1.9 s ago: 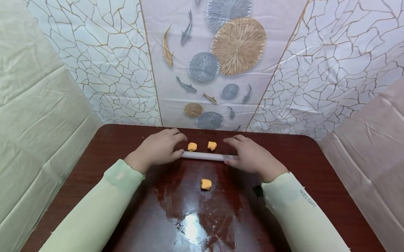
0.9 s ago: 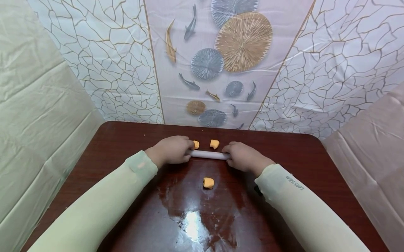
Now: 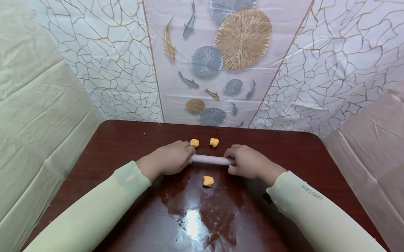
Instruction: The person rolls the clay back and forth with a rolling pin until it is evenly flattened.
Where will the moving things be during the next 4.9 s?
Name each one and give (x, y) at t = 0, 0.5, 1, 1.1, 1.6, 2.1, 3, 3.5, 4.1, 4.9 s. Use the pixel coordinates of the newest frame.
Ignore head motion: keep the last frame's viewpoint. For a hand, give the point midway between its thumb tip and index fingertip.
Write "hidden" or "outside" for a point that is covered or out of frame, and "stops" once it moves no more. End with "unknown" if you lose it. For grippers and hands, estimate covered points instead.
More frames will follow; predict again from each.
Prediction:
white rolling pin: (211, 160) (210, 177) (210, 180) (210, 180) (210, 181) (210, 184) (210, 178) stops
left hand: (196, 159) (193, 175) (195, 178) (195, 180) (201, 178) (207, 178) (209, 169) unknown
right hand: (231, 164) (233, 181) (231, 185) (231, 184) (228, 182) (220, 180) (217, 170) unknown

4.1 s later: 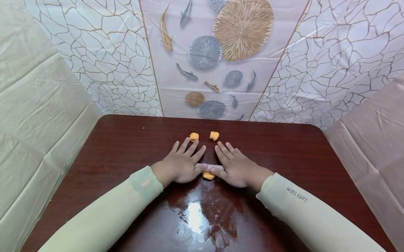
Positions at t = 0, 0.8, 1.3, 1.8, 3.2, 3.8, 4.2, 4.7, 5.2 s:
white rolling pin: (210, 168) (209, 170) (209, 174) (209, 180) hidden (209, 184) (209, 181) (209, 178) (209, 176)
left hand: (211, 155) (210, 159) (210, 168) unknown
right hand: (217, 157) (217, 160) (216, 169) (217, 178) unknown

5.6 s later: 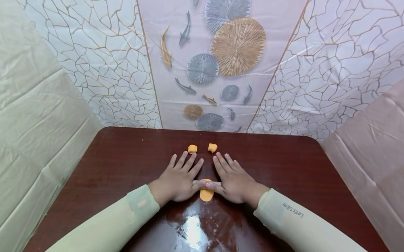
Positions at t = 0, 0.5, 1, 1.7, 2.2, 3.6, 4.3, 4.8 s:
white rolling pin: (207, 185) (207, 183) (207, 180) (207, 179) (207, 179) (206, 190) (206, 197) (206, 199)

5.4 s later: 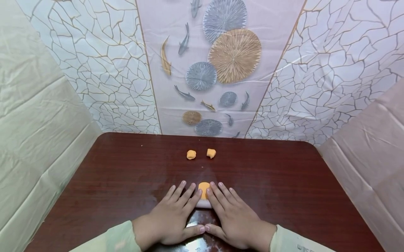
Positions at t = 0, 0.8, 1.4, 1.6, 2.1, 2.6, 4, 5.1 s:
white rolling pin: (205, 204) (204, 198) (205, 192) (205, 190) (204, 187) (204, 184) (204, 189) (204, 201)
left hand: (208, 207) (209, 193) (208, 181) (205, 175) (203, 167) (203, 162) unknown
right hand: (210, 206) (210, 193) (210, 180) (210, 176) (211, 170) (212, 163) (211, 171) (211, 199)

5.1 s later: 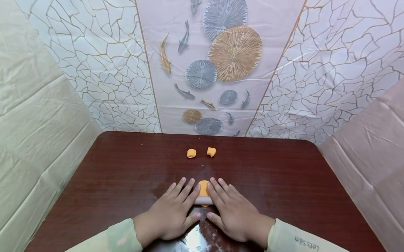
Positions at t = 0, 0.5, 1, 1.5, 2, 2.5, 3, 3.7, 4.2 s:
white rolling pin: (204, 200) (204, 203) (205, 202) (204, 199) (204, 195) (204, 191) (204, 186) (205, 181) (205, 181)
right hand: (211, 198) (211, 203) (211, 201) (211, 194) (210, 187) (210, 178) (211, 170) (212, 162) (212, 160)

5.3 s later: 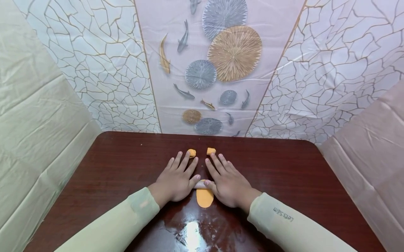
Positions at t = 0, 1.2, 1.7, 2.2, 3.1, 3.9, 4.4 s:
white rolling pin: (204, 185) (204, 197) (204, 200) (204, 198) (203, 195) (204, 188) (204, 184)
right hand: (210, 170) (209, 195) unknown

